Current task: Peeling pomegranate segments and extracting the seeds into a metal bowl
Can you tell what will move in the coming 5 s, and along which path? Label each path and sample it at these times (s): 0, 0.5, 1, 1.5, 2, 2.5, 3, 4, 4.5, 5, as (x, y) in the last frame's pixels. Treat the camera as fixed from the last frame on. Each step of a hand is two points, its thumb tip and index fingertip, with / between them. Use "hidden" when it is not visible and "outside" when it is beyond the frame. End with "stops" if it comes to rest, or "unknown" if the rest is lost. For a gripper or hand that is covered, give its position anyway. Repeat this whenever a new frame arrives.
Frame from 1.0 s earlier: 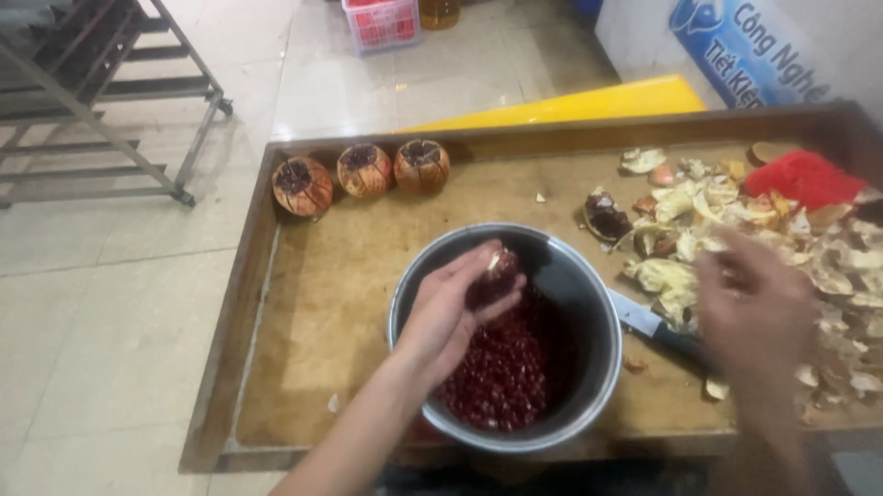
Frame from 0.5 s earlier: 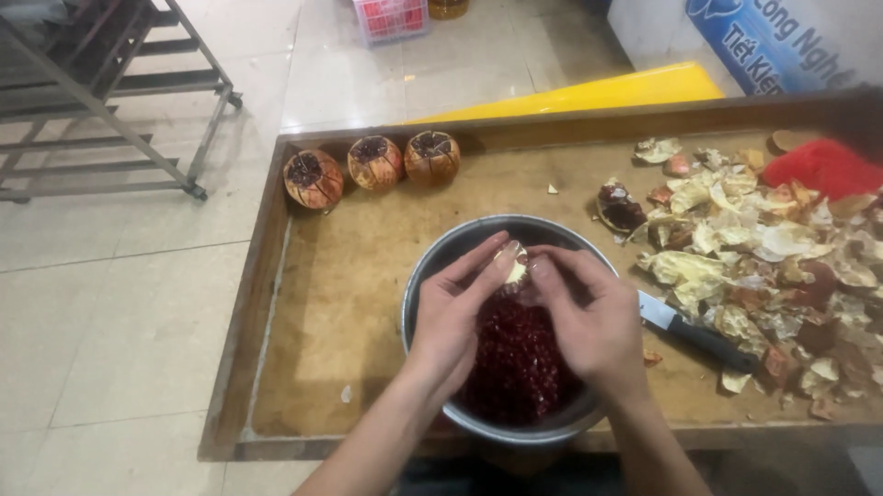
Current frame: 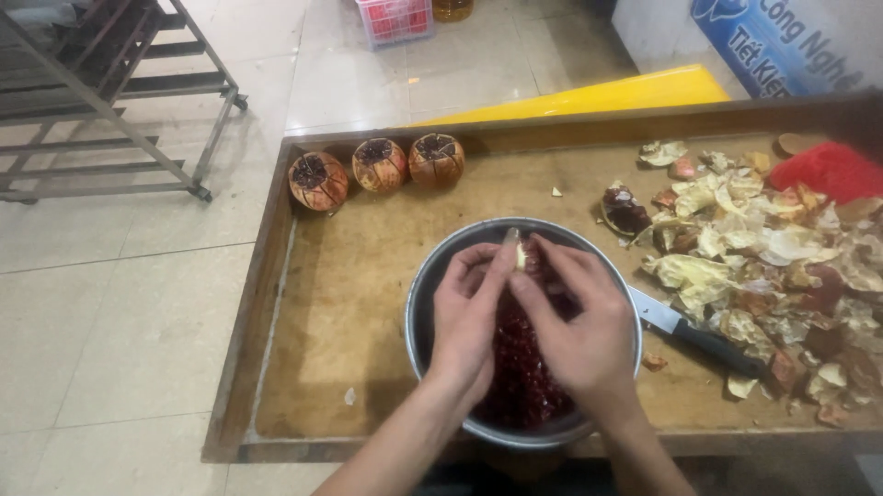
small pomegranate segment with pale pith: (526, 260) (528, 277) (516, 276) (506, 282) (517, 275) (526, 266) (521, 271) (524, 276) (516, 271) (508, 276)
left hand: (502, 248)/(499, 245) (521, 268)/(523, 253) (507, 264)/(513, 256) (500, 259)/(513, 258) (506, 263)/(509, 247) (532, 274)/(523, 247) (519, 271)/(518, 253) (524, 281)/(516, 248) (517, 275)/(509, 244) (506, 270)/(499, 249)
right hand: (514, 285)/(538, 238) (552, 274)/(533, 255) (532, 283)/(534, 250) (526, 295)/(526, 253) (541, 276)/(542, 246) (552, 275)/(542, 245) (534, 281)/(540, 250) (547, 282)/(543, 255) (543, 284)/(537, 260) (528, 305)/(535, 270)

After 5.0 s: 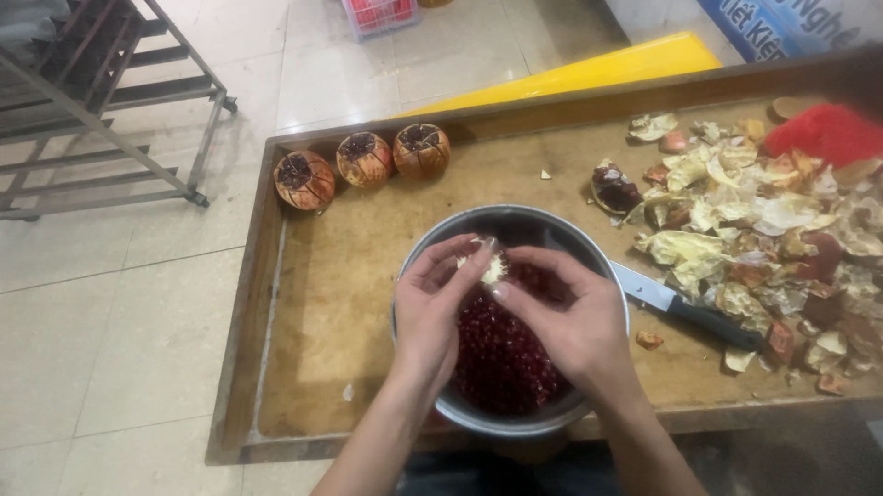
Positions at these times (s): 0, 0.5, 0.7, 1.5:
left hand: (482, 261)/(475, 240) (480, 258)/(485, 257) (487, 264)/(497, 254) (484, 261)/(501, 264)
right hand: (507, 295)/(514, 258) (497, 298)/(506, 249) (511, 286)/(515, 253) (512, 278)/(511, 244)

